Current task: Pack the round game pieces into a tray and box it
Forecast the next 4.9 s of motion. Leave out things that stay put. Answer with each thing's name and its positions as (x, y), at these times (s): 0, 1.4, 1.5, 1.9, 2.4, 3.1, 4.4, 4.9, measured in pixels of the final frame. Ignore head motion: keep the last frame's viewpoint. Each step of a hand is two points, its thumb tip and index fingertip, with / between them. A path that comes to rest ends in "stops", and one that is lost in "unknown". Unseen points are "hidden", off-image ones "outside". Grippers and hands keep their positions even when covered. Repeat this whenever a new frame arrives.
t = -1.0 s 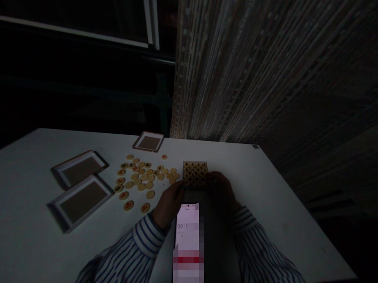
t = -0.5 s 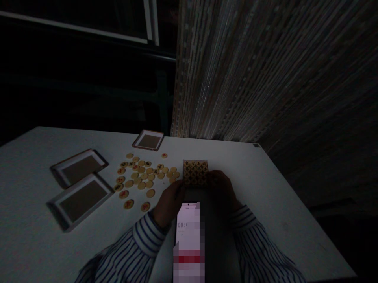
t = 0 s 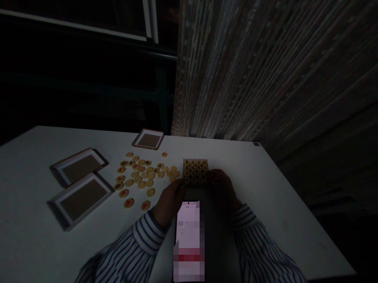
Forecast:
left hand: (185, 188)/(187, 180) (184, 188)/(187, 180) (184, 188)/(187, 180) (184, 188)/(187, 180) (184, 188)/(187, 180) (184, 188)/(185, 181) (176, 180)/(177, 179) (162, 171)/(164, 171)
right hand: (209, 175)/(207, 173) (211, 182)/(208, 179) (211, 181)/(209, 179) (211, 181)/(210, 178) (211, 180)/(209, 175) (210, 184)/(206, 175) (218, 176)/(217, 172) (220, 173)/(218, 169)

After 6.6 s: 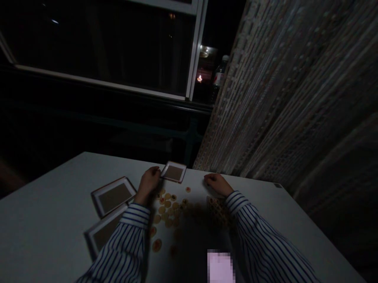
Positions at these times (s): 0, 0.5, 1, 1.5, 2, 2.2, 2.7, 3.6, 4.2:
small box lid with printed calligraphy: (174, 171) (174, 171) (174, 172) (174, 172) (176, 171) (178, 169) (185, 169) (195, 176) (199, 183)
left hand: (159, 170)/(159, 167) (161, 174)/(160, 171) (164, 175)/(164, 173) (163, 175)/(163, 173) (165, 173)/(165, 171) (166, 172)/(166, 168) (170, 170)/(170, 166) (184, 181)/(183, 176) (189, 192)/(183, 183)
right hand: (206, 179)/(202, 179) (189, 178)/(188, 184) (184, 178)/(185, 185) (182, 179)/(183, 184) (187, 177)/(185, 182) (189, 176)/(188, 182) (198, 176)/(195, 181) (210, 184)/(205, 183) (213, 193)/(209, 189)

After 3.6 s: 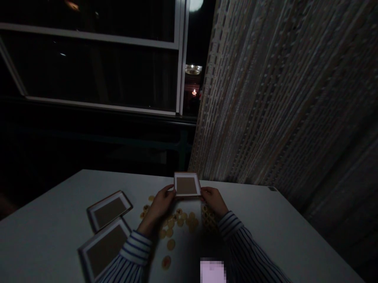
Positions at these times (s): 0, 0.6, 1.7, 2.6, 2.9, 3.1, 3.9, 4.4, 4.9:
small box lid with printed calligraphy: (187, 185) (190, 191) (192, 194) (195, 196) (194, 196) (193, 196) (194, 195) (194, 202) (192, 207)
left hand: (175, 190)/(175, 185) (180, 200)/(176, 192) (180, 206)/(178, 198) (179, 207)/(177, 200) (177, 207)/(175, 202) (176, 207)/(174, 202) (176, 207)/(174, 202) (175, 206)/(173, 202) (172, 203)/(172, 203)
right hand: (201, 191)/(198, 191) (204, 199)/(201, 196) (209, 195)/(206, 189) (213, 190)/(209, 185) (213, 192)/(208, 186) (212, 193)/(207, 186) (214, 193)/(210, 186) (211, 198)/(208, 201) (209, 202)/(212, 211)

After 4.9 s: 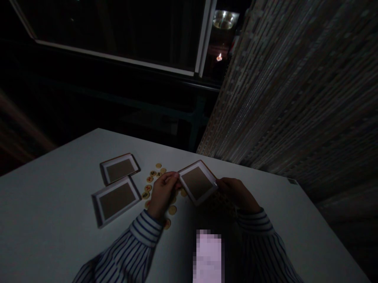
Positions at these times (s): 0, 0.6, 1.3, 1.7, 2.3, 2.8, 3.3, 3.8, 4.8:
small box lid with printed calligraphy: (198, 182) (199, 172) (204, 173) (204, 174) (206, 175) (207, 176) (208, 176) (207, 176) (204, 181)
left hand: (178, 175)/(178, 174) (180, 179)/(180, 169) (182, 180)/(184, 172) (183, 181)/(184, 173) (184, 183)/(186, 178) (186, 186)/(187, 181) (189, 188)/(189, 182) (187, 187)/(186, 176) (190, 187)/(188, 178)
right hand: (217, 181)/(219, 191) (223, 177)/(219, 169) (226, 174)/(222, 164) (227, 174)/(222, 164) (228, 173)/(224, 163) (230, 171)/(225, 163) (227, 173)/(225, 164) (225, 176)/(224, 164) (223, 180)/(222, 167)

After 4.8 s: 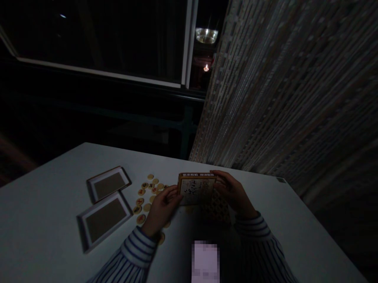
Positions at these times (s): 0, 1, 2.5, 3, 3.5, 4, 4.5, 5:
small box lid with printed calligraphy: (197, 189) (189, 182) (188, 181) (191, 178) (195, 177) (195, 182) (195, 190) (196, 196)
left hand: (183, 196)/(181, 187) (181, 192)/(179, 193) (171, 185)/(173, 184) (175, 188)/(176, 186) (184, 194)/(186, 192) (180, 191)/(181, 187) (175, 189)/(173, 182) (176, 189)/(178, 188)
right hand: (215, 185)/(212, 173) (210, 187)/(207, 177) (209, 190)/(207, 178) unknown

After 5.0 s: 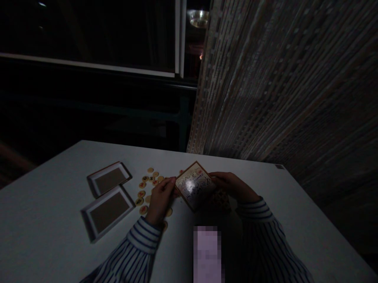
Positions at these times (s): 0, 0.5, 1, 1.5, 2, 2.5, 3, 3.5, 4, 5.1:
small box lid with printed calligraphy: (196, 186) (196, 185) (198, 182) (195, 177) (191, 169) (191, 170) (191, 176) (193, 175) (191, 173) (196, 173)
left hand: (175, 180)/(177, 179) (176, 181)/(180, 183) (181, 183)/(181, 182) (178, 183)/(179, 180) (177, 181)/(176, 181) (180, 184)/(179, 182) (177, 182)/(171, 171) (177, 182)/(174, 174) (175, 180)/(174, 178) (185, 185)/(179, 169)
right hand: (212, 179)/(205, 178) (212, 176)/(206, 176) (214, 172)/(207, 172) (214, 170)/(212, 162) (207, 177)/(205, 165) (208, 178)/(205, 165) (212, 178)/(205, 167) (213, 174)/(209, 165) (209, 177)/(209, 160) (212, 189)/(213, 163)

